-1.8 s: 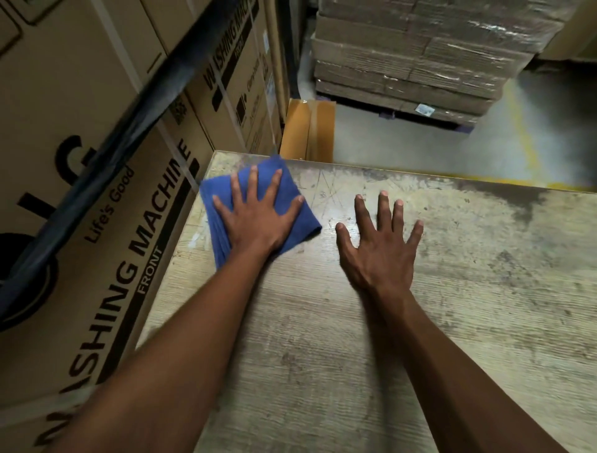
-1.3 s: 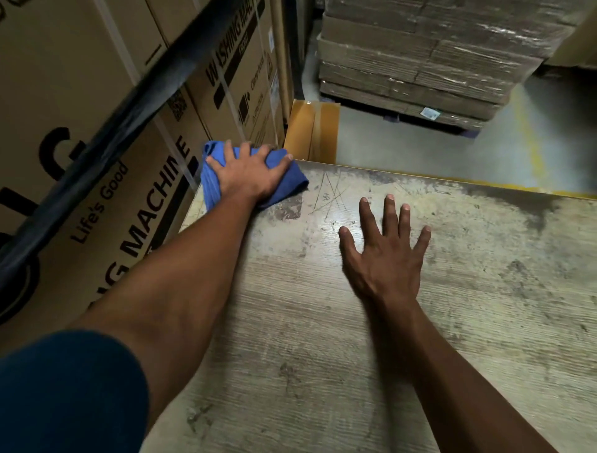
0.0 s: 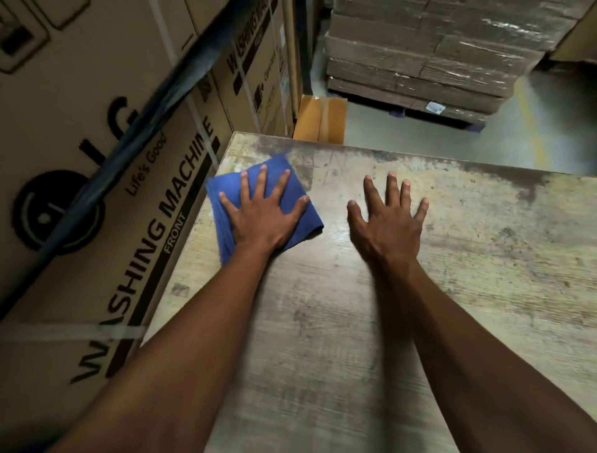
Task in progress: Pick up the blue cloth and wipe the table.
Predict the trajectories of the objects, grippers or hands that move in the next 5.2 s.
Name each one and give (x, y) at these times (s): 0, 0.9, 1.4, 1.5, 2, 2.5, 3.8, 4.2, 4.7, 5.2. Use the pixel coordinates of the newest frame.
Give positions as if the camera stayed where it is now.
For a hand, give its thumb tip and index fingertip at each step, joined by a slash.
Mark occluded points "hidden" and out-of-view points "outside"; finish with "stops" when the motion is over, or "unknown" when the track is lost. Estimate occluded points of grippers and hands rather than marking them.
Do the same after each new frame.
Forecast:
blue cloth: (261, 208) (249, 193) (313, 216) (318, 214) (230, 357) (216, 280) (195, 393) (223, 401) (430, 359) outside
left hand: (306, 196)/(284, 170) (293, 187)/(276, 160) (363, 223)/(354, 188) (366, 220)/(357, 185) (290, 355)/(274, 300) (263, 268)/(241, 231) (245, 359)/(206, 322) (277, 372)/(236, 335) (508, 382)/(477, 319) outside
right hand: (355, 200)/(373, 176) (344, 259)/(356, 224) (360, 254)/(374, 224) (363, 253)/(377, 223) (331, 342)/(351, 294) (352, 333)/(366, 292) (362, 372)/(379, 324) (369, 377)/(375, 329) (574, 414)/(572, 370) outside

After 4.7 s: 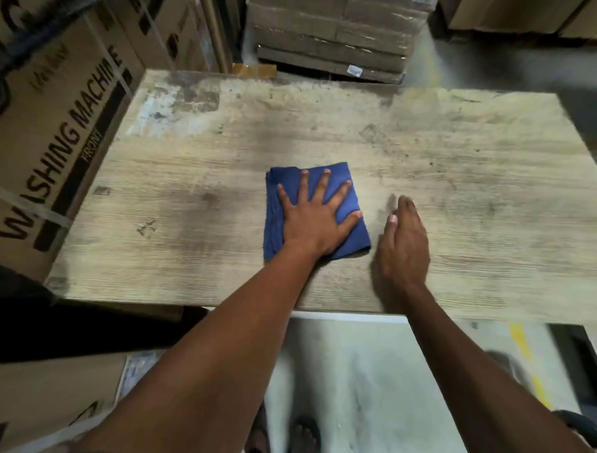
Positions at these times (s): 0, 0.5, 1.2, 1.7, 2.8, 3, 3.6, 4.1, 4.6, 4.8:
blue cloth: (313, 213) (376, 306) (520, 400) outside outside outside hidden outside outside outside
left hand: (360, 212)/(344, 180) (424, 322)/(439, 303) (584, 317)/outside unknown
right hand: (395, 218)/(402, 200) (459, 260)/(450, 248) (593, 375)/(555, 338) outside outside outside unknown

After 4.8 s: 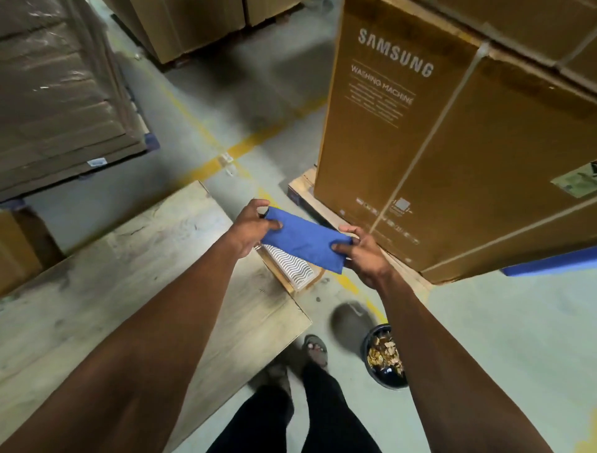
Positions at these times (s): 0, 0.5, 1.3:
blue cloth: (306, 240) (293, 248) (287, 250)
left hand: (284, 228)/(274, 208) (278, 232)/(270, 224) (270, 231)/(269, 224)
right hand: (333, 250)/(337, 234) (311, 258)/(314, 253) (302, 259)/(303, 254)

